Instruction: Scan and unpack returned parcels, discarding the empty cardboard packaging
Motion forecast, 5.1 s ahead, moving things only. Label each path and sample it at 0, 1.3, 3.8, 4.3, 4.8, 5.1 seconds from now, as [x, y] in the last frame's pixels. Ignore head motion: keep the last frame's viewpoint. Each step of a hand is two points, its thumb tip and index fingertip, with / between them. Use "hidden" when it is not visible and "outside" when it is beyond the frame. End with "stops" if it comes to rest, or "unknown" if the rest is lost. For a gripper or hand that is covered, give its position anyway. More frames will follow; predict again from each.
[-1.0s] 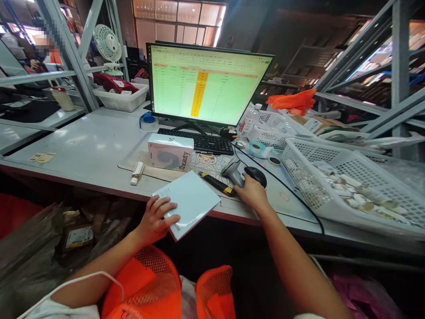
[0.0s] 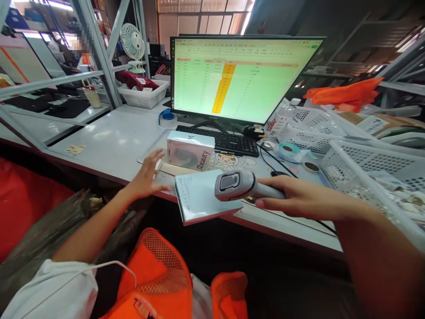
light blue product box: [203, 197] [203, 197] [292, 272] hidden hidden hidden
light blue product box with printed pink face: [190, 152] [206, 186] [233, 236] hidden hidden hidden
gray barcode scanner: hidden [296, 179] [271, 186] [271, 186] [271, 186] [262, 182]
left hand: [172, 189]/[166, 153] [181, 211]/[188, 204] [235, 290]/[238, 235] unknown

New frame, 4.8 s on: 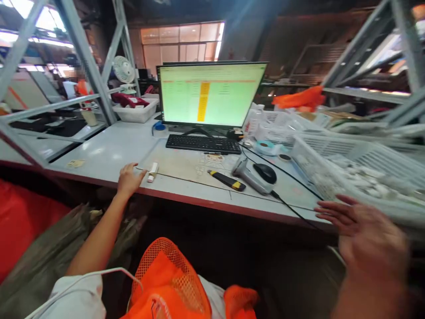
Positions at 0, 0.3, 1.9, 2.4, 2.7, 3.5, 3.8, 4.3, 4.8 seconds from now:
gray barcode scanner: [250, 175] [246, 172] [239, 155] [228, 160] [230, 156] [241, 168] stops
small white-capped bottle: [153, 172] [156, 171] [193, 169] [194, 167] [189, 159] [188, 147] stops
left hand: [145, 169]/[139, 164] [159, 174]/[153, 172] [194, 171]/[189, 174] [194, 163]/[186, 174] [194, 157]/[185, 165] [193, 151]/[187, 153] stops
right hand: [357, 202]/[333, 189] [258, 174]/[265, 169] [238, 167]/[243, 167] [231, 172]/[232, 170] [228, 164]/[230, 163] [263, 171]/[262, 163] stops

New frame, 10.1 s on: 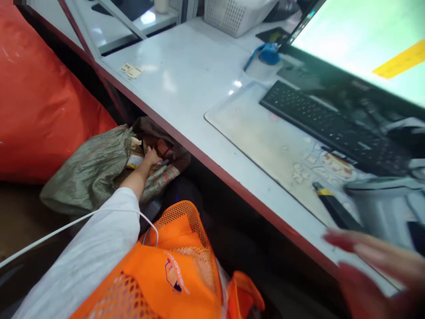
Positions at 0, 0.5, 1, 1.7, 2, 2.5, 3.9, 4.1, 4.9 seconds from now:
gray barcode scanner: [379, 208] [390, 207] [404, 204] outside outside hidden hidden hidden hidden
brown cardboard parcel: [141, 156] [127, 156] [316, 99] [395, 149] [312, 141] [294, 138] [349, 128] [343, 136] [340, 139]
black and yellow utility knife: [335, 209] [335, 209] [335, 209] [335, 209] [335, 209] [335, 209] [424, 210] outside outside

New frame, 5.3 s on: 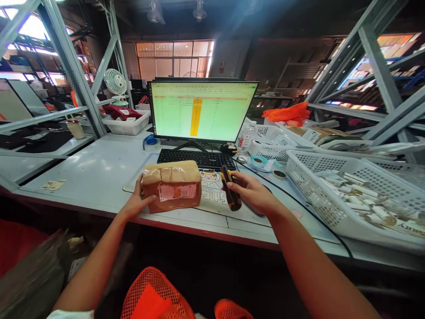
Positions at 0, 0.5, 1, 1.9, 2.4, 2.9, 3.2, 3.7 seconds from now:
brown cardboard parcel: [171, 186] [174, 186] [179, 187] [178, 188] [179, 188] [179, 189] [180, 182] [182, 186]
black and yellow utility knife: [230, 188] [222, 188] [228, 169] [208, 171] [212, 192] [222, 201] stops
left hand: [155, 192]/[145, 173] [164, 192]/[159, 179] [165, 193]/[159, 176] [162, 194]/[160, 175] [182, 189]/[175, 172] [183, 189]/[175, 179] [184, 185]/[176, 178] [179, 192]/[180, 191]
right hand: [224, 182]/[221, 174] [205, 173]/[209, 181] [216, 177]/[216, 180] [215, 173]/[209, 176] [215, 195]/[213, 188] [179, 172]/[178, 165] [179, 151]/[184, 156] [176, 159]/[187, 170]

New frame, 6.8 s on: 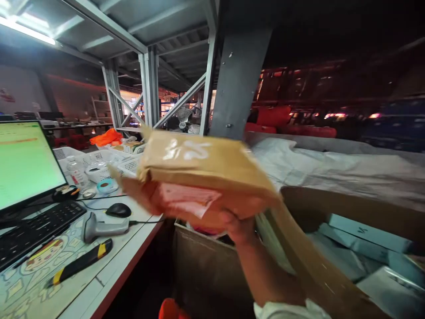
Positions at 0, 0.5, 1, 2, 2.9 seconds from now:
gray barcode scanner: [101, 228] [101, 228] [102, 224] [90, 223] [98, 213]

